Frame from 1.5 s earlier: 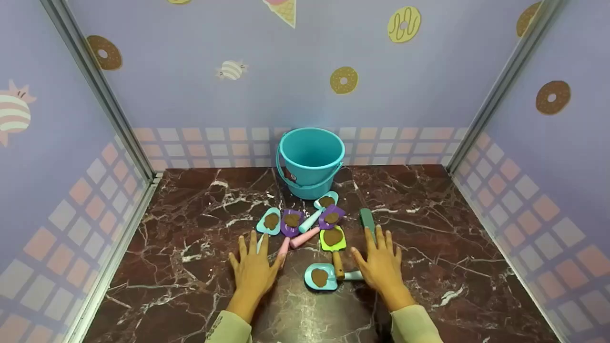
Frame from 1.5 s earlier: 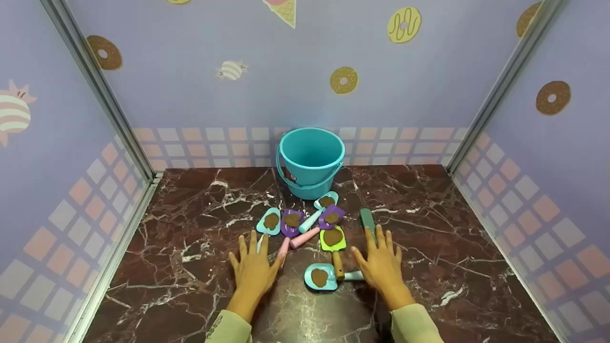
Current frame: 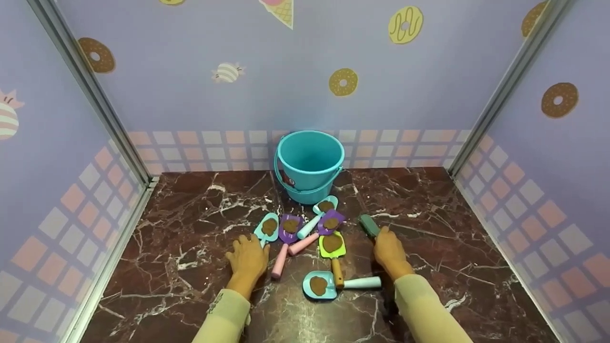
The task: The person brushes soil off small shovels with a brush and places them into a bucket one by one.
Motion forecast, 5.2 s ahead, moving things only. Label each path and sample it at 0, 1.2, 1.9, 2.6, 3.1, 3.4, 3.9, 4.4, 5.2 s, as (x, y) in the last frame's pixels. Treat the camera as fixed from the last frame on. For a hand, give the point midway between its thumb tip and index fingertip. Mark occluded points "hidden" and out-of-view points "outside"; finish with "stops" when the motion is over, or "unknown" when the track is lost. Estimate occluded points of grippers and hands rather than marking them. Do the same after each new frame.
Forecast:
light blue toy shovel: (266, 231) (289, 233) (311, 235) (312, 239) (302, 257) (301, 257) (306, 246) (299, 256) (299, 259)
gray-green brush: (370, 227) (317, 237) (311, 247) (307, 250) (312, 252) (315, 249) (306, 256) (313, 246) (335, 234)
left hand: (258, 236) (272, 241) (289, 252) (288, 257) (290, 260) (290, 262) (286, 262) stops
right hand: (377, 232) (328, 244) (323, 255) (320, 256) (323, 260) (325, 259) (319, 265) (322, 260) (341, 245)

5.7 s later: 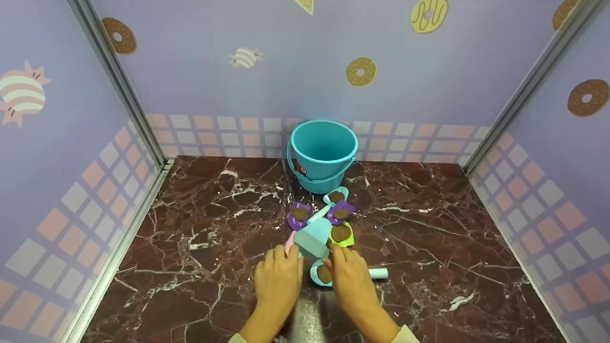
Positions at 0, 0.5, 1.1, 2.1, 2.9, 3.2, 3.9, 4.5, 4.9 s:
light blue toy shovel: (316, 232) (311, 246) (314, 246) (305, 250) (306, 247) (302, 248) (306, 247) (311, 250) (308, 236)
gray-green brush: (313, 245) (324, 232) (342, 225) (324, 232) (330, 225) (322, 232) (332, 225) (339, 224) (345, 224)
right hand: (326, 252) (336, 242) (350, 236) (335, 238) (339, 234) (333, 238) (341, 236) (348, 233) (353, 235)

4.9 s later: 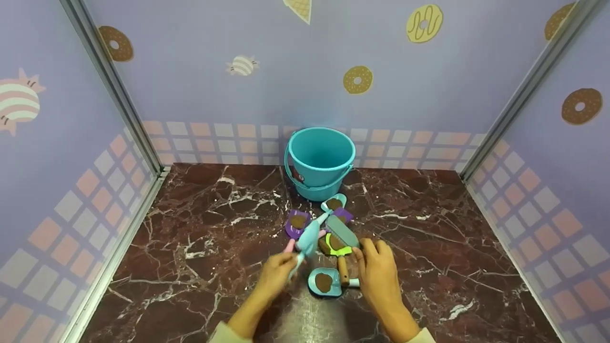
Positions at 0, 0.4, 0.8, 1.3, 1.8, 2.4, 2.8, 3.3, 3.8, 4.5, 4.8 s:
light blue toy shovel: (306, 245) (305, 173) (314, 155) (316, 159) (302, 159) stops
gray-green brush: (343, 232) (338, 241) (338, 244) (338, 246) (344, 246) (345, 249) (345, 251) (341, 249) (317, 244) (323, 237) (316, 246)
purple shovel with pink handle: (295, 232) (295, 232) (295, 232) (295, 232) (295, 232) (295, 232) (296, 232) (292, 230) (311, 233) (308, 249) (318, 239)
left hand: (299, 252) (292, 187) (298, 160) (304, 154) (299, 166) (284, 239) (283, 238) (277, 236) (291, 247) (293, 254) (297, 255)
right hand: (352, 243) (348, 250) (346, 253) (346, 254) (353, 255) (354, 259) (353, 260) (349, 258) (330, 252) (333, 245) (328, 249)

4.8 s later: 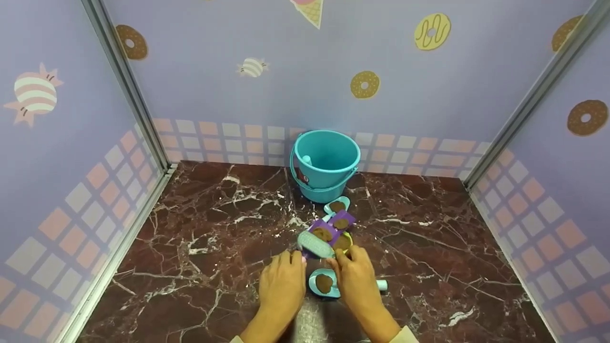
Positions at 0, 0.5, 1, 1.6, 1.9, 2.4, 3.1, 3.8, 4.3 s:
gray-green brush: (317, 246) (312, 249) (322, 240) (332, 237) (316, 248) (341, 236) (341, 233) (334, 237) (313, 248)
purple shovel with pink handle: (319, 235) (319, 235) (313, 252) (310, 251) (314, 237) (310, 251) (314, 251) (300, 246) (310, 239)
right hand: (329, 250) (326, 251) (332, 248) (340, 245) (330, 254) (347, 243) (350, 241) (344, 244) (328, 253)

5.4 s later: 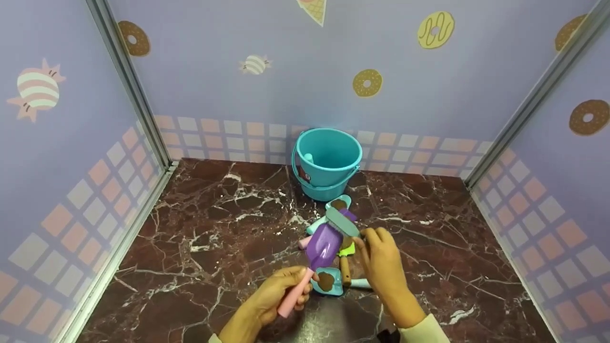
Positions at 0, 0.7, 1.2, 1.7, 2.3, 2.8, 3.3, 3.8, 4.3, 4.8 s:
gray-green brush: (344, 223) (346, 223) (336, 234) (349, 227) (355, 229) (353, 235) (359, 238) (356, 240) (358, 240) (361, 238)
purple shovel with pink handle: (319, 254) (319, 255) (315, 258) (318, 256) (307, 240) (312, 180) (329, 158) (327, 162) (324, 155) (324, 155)
left hand: (307, 269) (307, 268) (305, 267) (306, 270) (287, 249) (292, 193) (311, 163) (315, 157) (308, 156) (307, 167)
right hand: (351, 236) (351, 236) (345, 245) (358, 238) (364, 242) (362, 248) (367, 250) (364, 251) (366, 251) (370, 250)

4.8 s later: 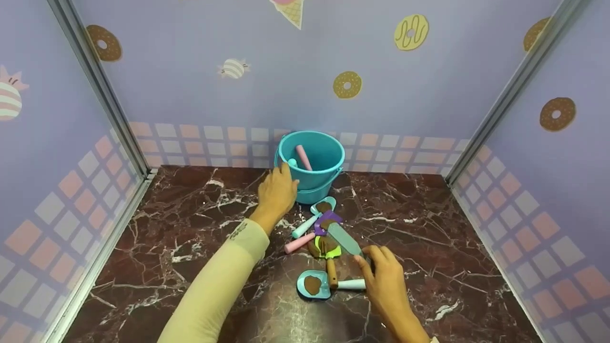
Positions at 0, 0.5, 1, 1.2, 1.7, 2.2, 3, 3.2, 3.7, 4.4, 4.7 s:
gray-green brush: (346, 240) (354, 238) (354, 239) (354, 239) (353, 238) (347, 241) (318, 249) (322, 248) (332, 241) stops
green shovel with wooden handle: (329, 255) (329, 255) (329, 249) (329, 248) (326, 248) (317, 243) (321, 237) (324, 237) (316, 252) stops
left hand: (290, 171) (314, 248) (328, 258) (325, 255) (313, 254) (301, 251) (298, 253) (301, 252) (302, 256) (301, 258) (300, 261)
right hand: (355, 251) (363, 249) (362, 251) (362, 251) (362, 250) (356, 252) (329, 260) (333, 258) (341, 251) stops

